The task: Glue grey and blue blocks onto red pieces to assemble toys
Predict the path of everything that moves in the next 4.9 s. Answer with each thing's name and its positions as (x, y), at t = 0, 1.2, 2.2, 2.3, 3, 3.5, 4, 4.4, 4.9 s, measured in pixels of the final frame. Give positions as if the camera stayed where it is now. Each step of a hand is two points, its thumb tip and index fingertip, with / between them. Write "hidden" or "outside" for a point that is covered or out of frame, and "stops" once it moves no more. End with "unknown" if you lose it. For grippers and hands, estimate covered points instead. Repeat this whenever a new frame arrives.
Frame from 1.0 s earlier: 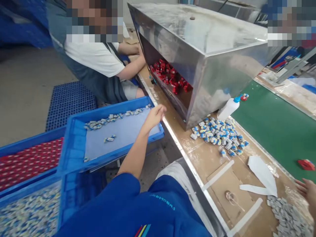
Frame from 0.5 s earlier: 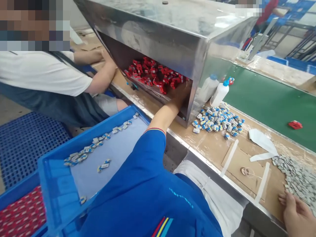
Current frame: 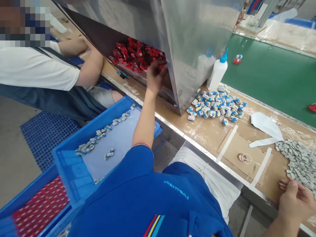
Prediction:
red toy body piece: hidden (227, 147) (229, 146) (229, 147) (232, 149) stops
thin glue applicator stick: (251, 162) (251, 162) (251, 160) (250, 159) (252, 159) (255, 160) (246, 155) stops
left hand: (159, 66)/(160, 72) (230, 156)/(235, 143) (228, 145)/(230, 139) (230, 149)/(229, 139) (232, 153)/(233, 144) (235, 152)/(233, 146) (238, 152)/(235, 148) stops
right hand: (296, 181)/(286, 181) (270, 169)/(267, 164) (257, 157)/(252, 161) (258, 157)/(252, 162) (265, 159)/(260, 164) (268, 160)/(266, 165) (251, 155)/(252, 157) (247, 153)/(248, 157) (247, 152)/(246, 156)

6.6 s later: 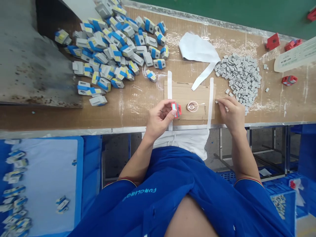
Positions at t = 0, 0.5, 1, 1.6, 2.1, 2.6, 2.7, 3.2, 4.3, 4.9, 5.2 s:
red toy body piece: (176, 110) (177, 114) (179, 116) (178, 115) (176, 114) (180, 120) stops
small grey grille tile: (217, 101) (214, 110) (186, 120) (182, 117) (180, 118) (182, 125) (182, 126) (183, 125) (181, 126) stops
left hand: (179, 111)/(177, 104) (178, 119)/(178, 107) (180, 125)/(180, 110) (180, 124)/(178, 110) (180, 122)/(178, 110) (180, 127)/(182, 115) (180, 128)/(183, 117) (181, 128)/(183, 117) (181, 129)/(183, 120) (181, 129)/(184, 119) (179, 127)/(182, 118)
right hand: (218, 102)/(214, 101) (211, 111)/(212, 108) (186, 122)/(186, 118) (183, 118)/(183, 122) (182, 117)/(181, 123) (182, 124)/(183, 128) (182, 124)/(185, 130) (184, 124)/(183, 129) (182, 129)/(185, 132) (182, 128)/(184, 133) (180, 126)/(183, 131)

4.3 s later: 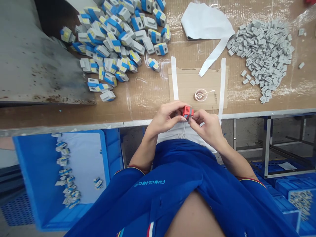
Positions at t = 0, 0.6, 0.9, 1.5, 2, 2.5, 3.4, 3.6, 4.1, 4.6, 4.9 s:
red toy body piece: (188, 112) (188, 112) (186, 110) (184, 109) (181, 106) (181, 110) (179, 110) (180, 114) (186, 116) (190, 111) (189, 110)
left hand: (189, 120)/(191, 111) (189, 121)/(191, 110) (187, 118)/(189, 109) (184, 117)/(188, 105) (182, 115)/(186, 102) (182, 117)/(188, 105) (178, 121)/(180, 103) (181, 124)/(184, 105) (188, 125)/(191, 107) (194, 120)/(195, 103) (193, 119)/(192, 103)
right hand: (190, 120)/(193, 123) (190, 119)/(192, 124) (188, 117)/(191, 123) (187, 117)/(188, 122) (186, 115)/(184, 119) (185, 116)/(185, 122) (180, 120)/(182, 108) (182, 121)/(181, 109) (188, 123)/(187, 111) (212, 94)/(211, 90) (210, 91)/(206, 91)

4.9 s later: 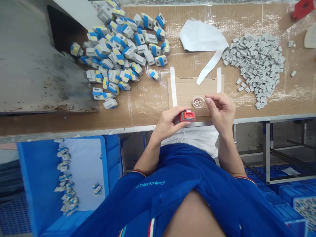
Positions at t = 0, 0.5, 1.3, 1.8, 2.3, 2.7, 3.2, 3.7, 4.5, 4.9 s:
thin glue applicator stick: (204, 99) (203, 101) (207, 99) (209, 101) (197, 114) (196, 114) (195, 110) (196, 111) (197, 117) (193, 116)
right hand: (206, 99)/(203, 98) (202, 99)/(199, 101) (210, 96)/(208, 99) (214, 98)/(210, 101) (199, 111)/(197, 113) (198, 112)/(195, 114) (196, 107)/(194, 110) (197, 108)/(195, 111) (198, 115)/(194, 120) (192, 114)/(189, 120)

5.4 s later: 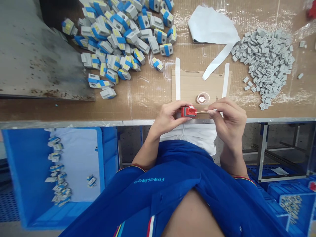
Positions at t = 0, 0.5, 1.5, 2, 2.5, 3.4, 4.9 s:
red toy body piece: (189, 112) (182, 115) (145, 119) (168, 122) (181, 114) (188, 110) (193, 117)
thin glue applicator stick: (204, 112) (210, 99) hidden hidden hidden hidden hidden
small grey grille tile: hidden hidden hidden (172, 126) (186, 120) (192, 105) (195, 110)
grey and blue block with yellow marks: (157, 64) (157, 64) (164, 93) (185, 125) (192, 119) (196, 99) (199, 102)
left hand: (192, 121)/(192, 107) (185, 126)/(185, 107) (145, 132)/(150, 106) (170, 132)/(173, 109) (186, 127)/(187, 105) (189, 114)/(183, 109) (193, 130)/(195, 94)
right hand: (208, 108)/(205, 112) (213, 102)/(223, 85) (164, 94)/(156, 76) (187, 131)/(190, 109) (190, 124)/(192, 112) (187, 120)/(206, 97) (196, 121)/(201, 97)

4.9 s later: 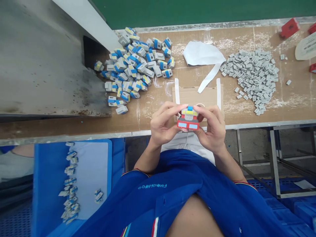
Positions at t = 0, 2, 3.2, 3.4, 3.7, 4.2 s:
red toy body piece: (188, 123) (175, 119) (176, 121) (177, 122) (179, 121) (174, 123)
grey and blue block with yellow marks: (190, 111) (183, 110) (182, 113) (183, 113) (184, 112) (179, 113)
left hand: (189, 135)/(187, 105) (176, 118)/(183, 117) (176, 118)/(184, 116) (177, 120)/(183, 116) (177, 122)/(184, 113) (171, 119)/(179, 115)
right hand: (190, 127)/(192, 107) (169, 129)/(181, 99) (167, 125)/(174, 109) (166, 127)/(173, 109) (167, 129)/(173, 107) (162, 131)/(170, 108)

